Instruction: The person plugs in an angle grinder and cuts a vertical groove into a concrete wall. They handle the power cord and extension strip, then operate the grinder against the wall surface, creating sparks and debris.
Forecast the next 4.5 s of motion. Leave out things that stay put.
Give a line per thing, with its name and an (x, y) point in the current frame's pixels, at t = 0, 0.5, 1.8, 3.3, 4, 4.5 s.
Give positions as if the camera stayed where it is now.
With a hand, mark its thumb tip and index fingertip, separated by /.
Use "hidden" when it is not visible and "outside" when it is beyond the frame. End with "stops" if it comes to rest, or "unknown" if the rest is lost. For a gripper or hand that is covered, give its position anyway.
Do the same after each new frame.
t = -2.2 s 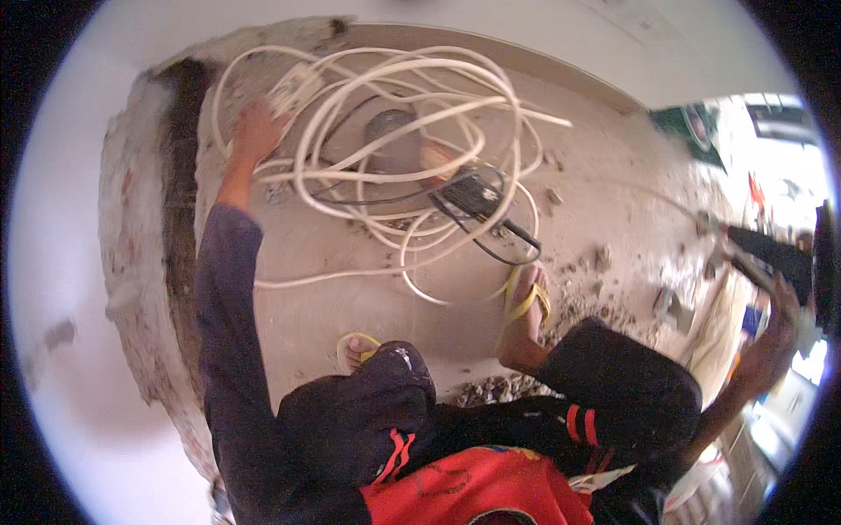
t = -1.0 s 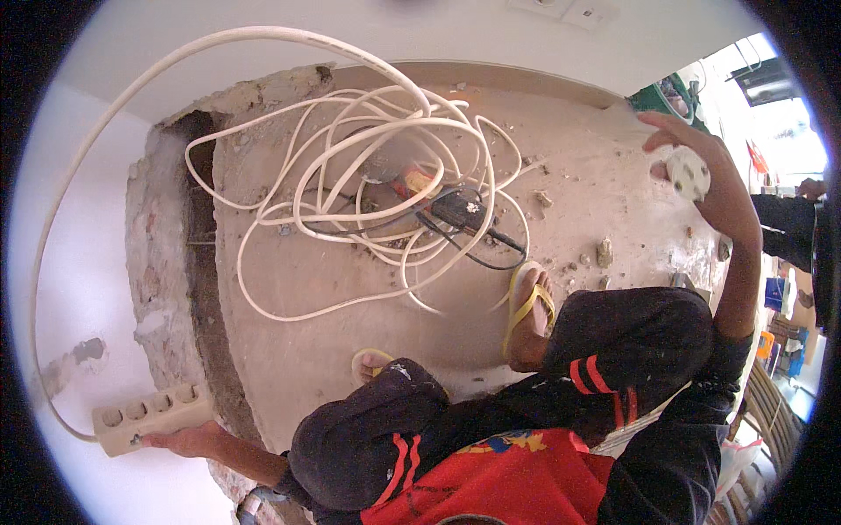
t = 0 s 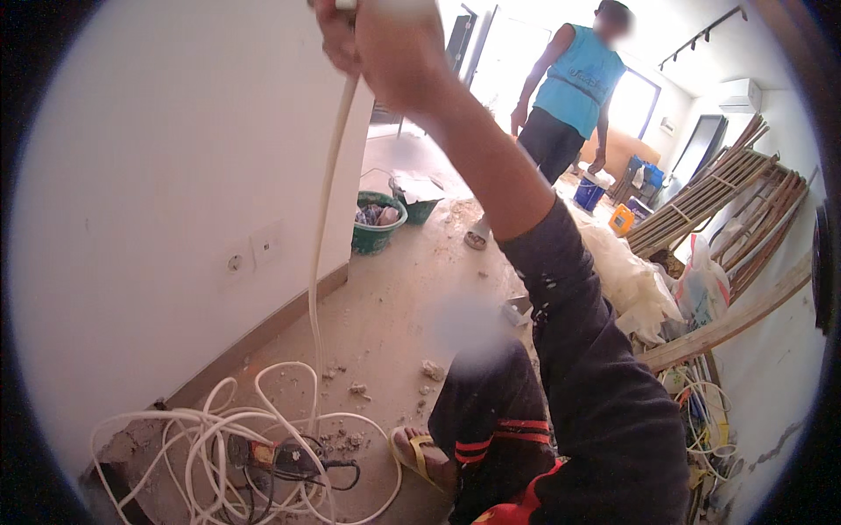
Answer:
red and black angle grinder: (269, 454) (269, 454) (269, 454) (283, 447) (227, 479) outside
white power strip with long cord: (223, 453) (220, 453) (218, 444) outside outside (290, 473)
left hand: (253, 492)/(254, 492) (262, 492)/(264, 493) (279, 517)/(284, 518) (313, 446)/(308, 451) outside/(259, 496) outside
right hand: outside/(321, 28) (268, 140)/(272, 139) (377, 69)/(369, 72) (488, 317)/(471, 319) (489, 276)/(474, 278) (406, 290)/(399, 304)

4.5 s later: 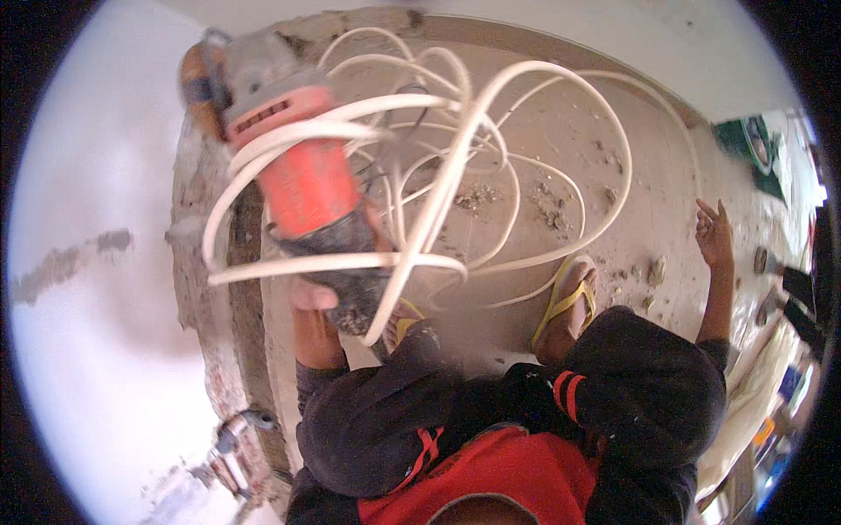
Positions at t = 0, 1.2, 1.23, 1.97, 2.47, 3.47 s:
red and black angle grinder: (305, 177) (472, 180) (475, 175) (471, 176) (501, 183) (501, 183)
white power strip with long cord: (460, 171) (267, 329) (261, 324) (314, 286) (335, 263) (344, 260)
left hand: (331, 292)/(352, 190) (507, 230)/(508, 210) (508, 228)/(509, 210) (496, 221)/(486, 214) (391, 267)/(382, 251) (502, 220)/(485, 220)
right hand: (716, 202)/(698, 199) (386, 196)/(395, 187) (440, 158)/(429, 146) (634, 307)/(620, 284) (706, 94)/(675, 84) unknown

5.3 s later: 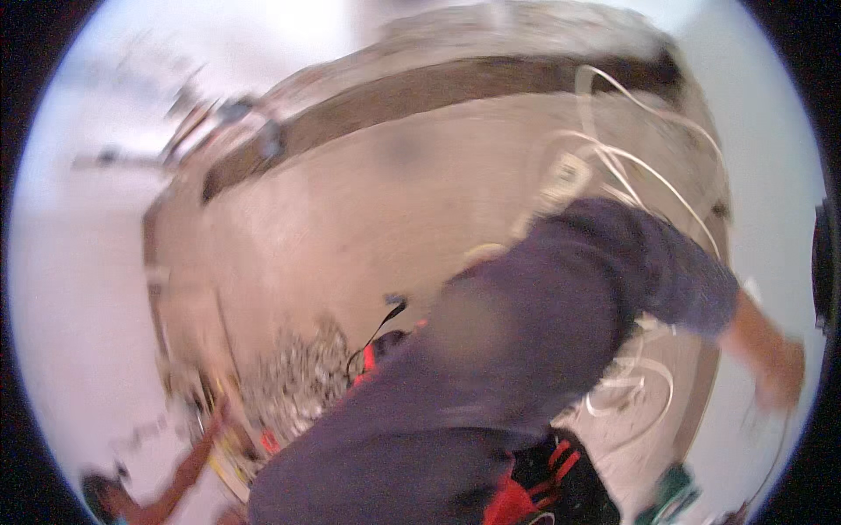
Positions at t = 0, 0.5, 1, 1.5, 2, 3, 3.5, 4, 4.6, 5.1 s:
white power strip with long cord: (562, 184) (627, 209) (677, 259) (594, 261) (605, 282) (593, 268) (663, 314) (716, 347) (713, 325) (715, 314)
left hand: (780, 379)/(780, 366) (721, 405)/(724, 399) (710, 432)/(727, 438) (676, 384)/(691, 382) (659, 357)/(671, 348) (651, 362)/(665, 362) unknown

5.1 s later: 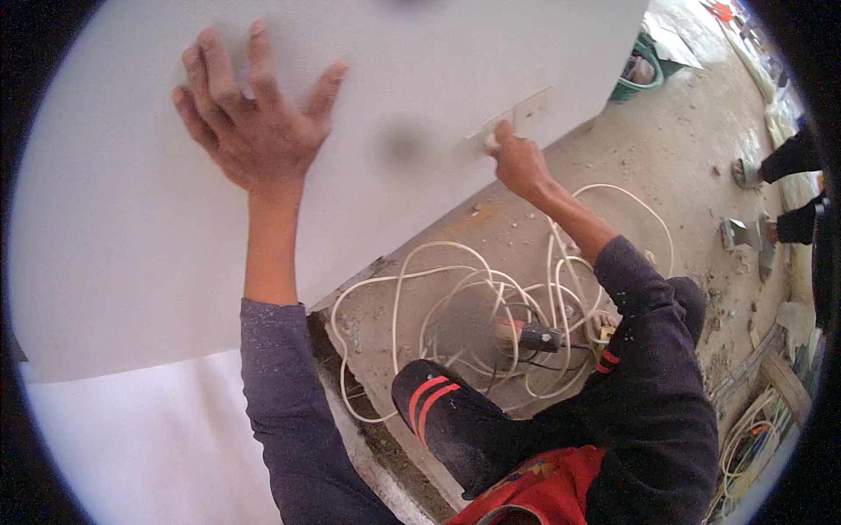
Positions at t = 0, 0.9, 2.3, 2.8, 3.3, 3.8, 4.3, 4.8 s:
red and black angle grinder: (510, 333) (510, 333) (499, 330) (504, 332) (519, 371) (535, 360) (542, 390) (457, 450)
white power strip with long cord: (467, 322) (487, 313) (451, 414) (459, 412) (437, 424) (433, 426) (433, 423) (482, 314)
right hand: (492, 153)/(499, 136) (488, 156)/(491, 152) (538, 341)/(520, 319) (532, 353)/(520, 318) (552, 388)/(535, 354) (564, 379)/(547, 345) (579, 409)/(546, 378) (511, 449)/(494, 429)

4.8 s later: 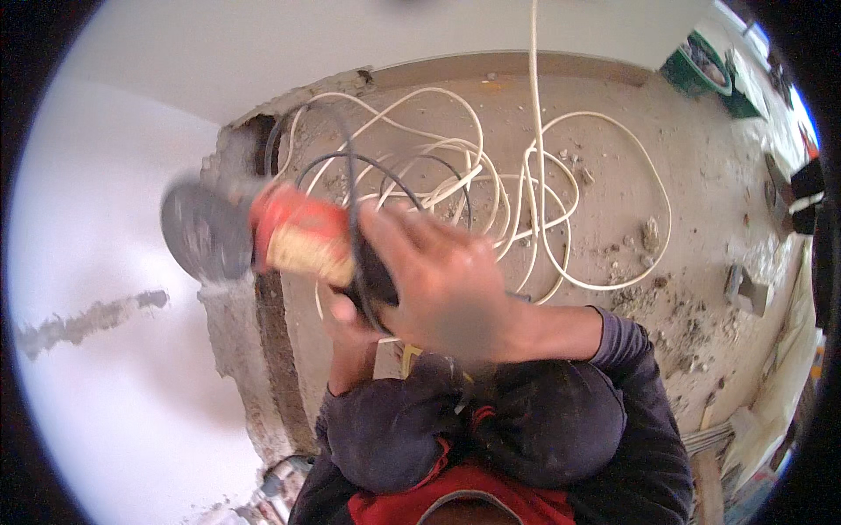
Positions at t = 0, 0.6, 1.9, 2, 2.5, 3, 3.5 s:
red and black angle grinder: (305, 239) (263, 300) (303, 295) (312, 291) (328, 295) (195, 297) (84, 447)
white power strip with long cord: (453, 177) (453, 177) (453, 177) (453, 177) (453, 177) (453, 177) (369, 222)
left hand: (339, 309)/(344, 213) (290, 359)/(287, 288) (304, 316)/(315, 283) (310, 339)/(325, 282) (342, 351)/(359, 290) (227, 375)/(229, 299) (156, 519)/(163, 462)
right hand: (381, 288)/(367, 203) (467, 245)/(461, 219) (501, 313)/(477, 296) (515, 374)/(481, 377) (482, 359)/(440, 369) (421, 258)/(412, 228) (616, 169)/(610, 164)

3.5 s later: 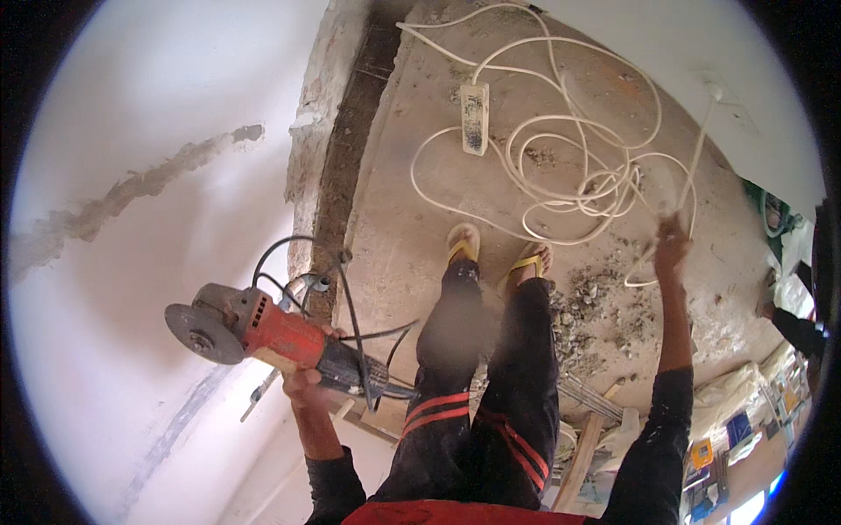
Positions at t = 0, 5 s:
red and black angle grinder: (282, 339) (541, 75)
left hand: (316, 371)/(300, 312) (512, 129)/(468, 101)

